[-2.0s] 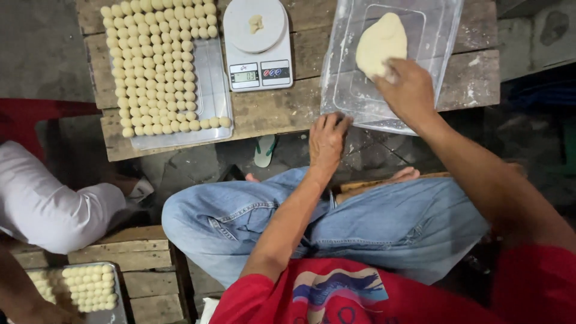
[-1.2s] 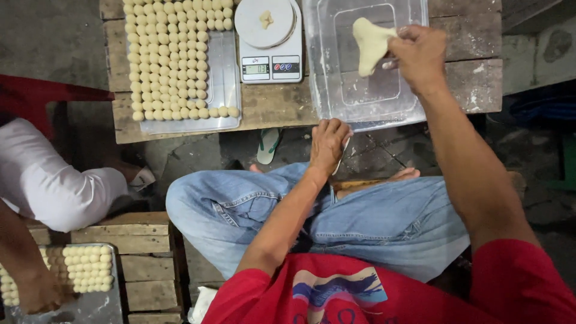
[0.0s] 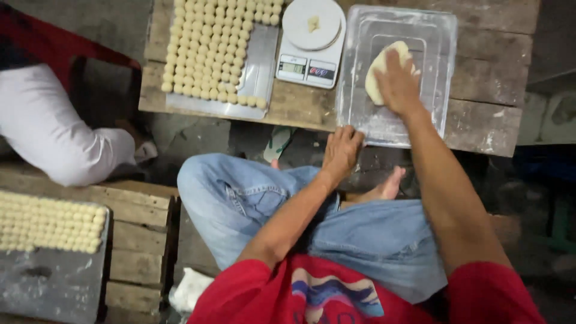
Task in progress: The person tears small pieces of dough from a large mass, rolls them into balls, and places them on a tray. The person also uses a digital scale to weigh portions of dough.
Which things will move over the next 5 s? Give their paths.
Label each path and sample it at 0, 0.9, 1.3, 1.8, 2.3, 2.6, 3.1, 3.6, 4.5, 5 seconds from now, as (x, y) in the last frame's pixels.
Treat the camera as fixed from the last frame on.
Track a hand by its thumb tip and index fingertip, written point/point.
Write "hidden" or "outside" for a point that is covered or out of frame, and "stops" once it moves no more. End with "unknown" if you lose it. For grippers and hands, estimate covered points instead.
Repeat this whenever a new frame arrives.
small dough piece: (313, 24) (360, 49) hidden hidden hidden (385, 88) hidden hidden (376, 62) (305, 34)
left hand: (360, 144)/(360, 140) (361, 57)/(357, 35) (356, 50)/(356, 43) (354, 62)/(378, 53) (366, 86)/(384, 80) (386, 83)/(397, 66) (380, 134)/(375, 110) (383, 83)/(395, 75) (364, 61)/(373, 48) (352, 44)/(350, 39)
right hand: (376, 70)/(388, 50) (397, 67)/(391, 62) (380, 73)/(380, 59) (349, 81)/(352, 43) (339, 104)/(348, 72) (407, 63)/(422, 27) (343, 102)/(342, 65) (387, 76)/(419, 21) (373, 69)/(382, 49) (375, 71)/(384, 50)

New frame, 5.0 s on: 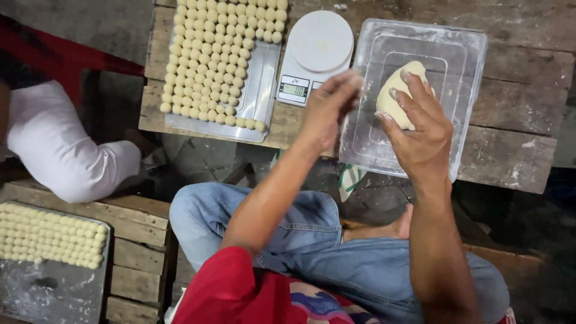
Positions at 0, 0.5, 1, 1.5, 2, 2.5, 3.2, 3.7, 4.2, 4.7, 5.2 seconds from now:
small dough piece: (308, 66) (249, 37) (257, 38) stops
small dough piece: hidden hidden hidden hidden hidden hidden hidden hidden hidden (399, 150) (423, 114)
left hand: (356, 82)/(355, 74) (263, 37)/(252, 24) (250, 47)/(253, 39) (337, 116)/(340, 114) (374, 170)/(375, 168) (372, 169)/(377, 165) (370, 165)/(373, 164) (371, 165)/(372, 163) (371, 168)/(374, 168) (372, 166)/(374, 163) (369, 172)/(366, 166)
right hand: (381, 114)/(392, 93) (413, 145)/(423, 124) (416, 133)/(431, 119) (417, 133)/(436, 120) (408, 131)/(419, 121) (413, 131)/(423, 121) (412, 130)/(418, 119) (413, 141)/(414, 122) (406, 150)/(409, 136) (397, 155)/(399, 149) (430, 113)/(433, 115)

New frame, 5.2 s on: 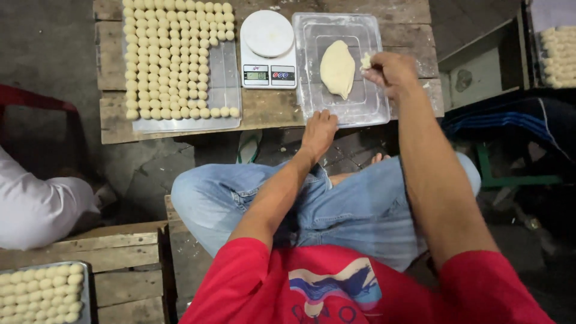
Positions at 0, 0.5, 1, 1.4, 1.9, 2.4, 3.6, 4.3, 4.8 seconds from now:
small dough piece: (366, 61) (364, 68) (373, 63) (354, 59) (365, 63) hidden hidden (285, 30) (286, 33)
left hand: (336, 128)/(332, 123) (365, 75)/(360, 45) (374, 65)/(367, 58) (353, 56)/(347, 55) (363, 61)/(355, 59) (270, 93)/(263, 78) (335, 82)/(323, 67) (287, 30)/(285, 29) (344, 90)/(336, 87)
right hand: (371, 59)/(373, 60) (366, 59)/(367, 58) (380, 65)/(374, 66) (373, 67)/(373, 57) (366, 66)/(369, 56) (358, 71)/(358, 63) (361, 67)/(357, 64) (374, 56)/(373, 54) (393, 53)/(390, 52)

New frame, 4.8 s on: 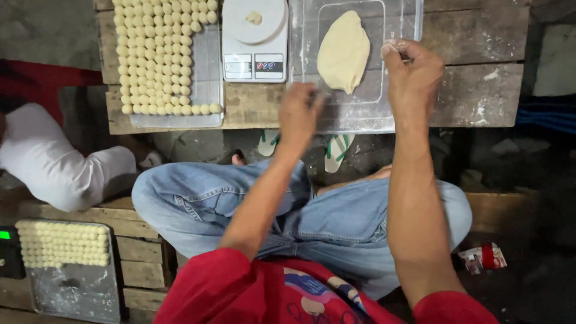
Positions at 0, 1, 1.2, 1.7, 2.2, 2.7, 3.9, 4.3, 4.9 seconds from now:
small dough piece: (254, 18) (254, 18) (254, 18) (255, 18) (255, 20) (321, 80) hidden hidden hidden
tiny dough scrap: hidden (344, 101) (292, 71) hidden hidden hidden hidden hidden hidden
left hand: (325, 95)/(317, 89) (348, 103)/(345, 99) (294, 77)/(294, 74) (259, 20)/(246, 26) (257, 23)/(250, 19) (318, 91)/(320, 74) (313, 72)/(351, 73) (298, 63)/(334, 53) (321, 73)/(348, 63)
right hand: (388, 49)/(388, 44) (352, 82)/(362, 73) (352, 85)/(360, 75) (356, 80)/(363, 84) (347, 78)/(361, 62) (327, 80)/(332, 70) (300, 108)/(306, 60) (305, 89)/(307, 41) (312, 108)/(321, 56)

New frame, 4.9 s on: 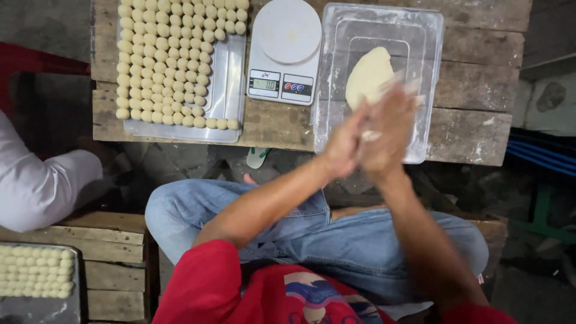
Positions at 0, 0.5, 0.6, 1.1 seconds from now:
small dough piece: hidden hidden (350, 106) (364, 122)
left hand: (367, 104)/(392, 97) (362, 101)/(372, 93) (351, 90)/(367, 83) (368, 123)/(368, 115)
right hand: (365, 140)/(383, 91) (369, 118)/(383, 82) (385, 112)/(398, 77) (403, 115)/(414, 89)

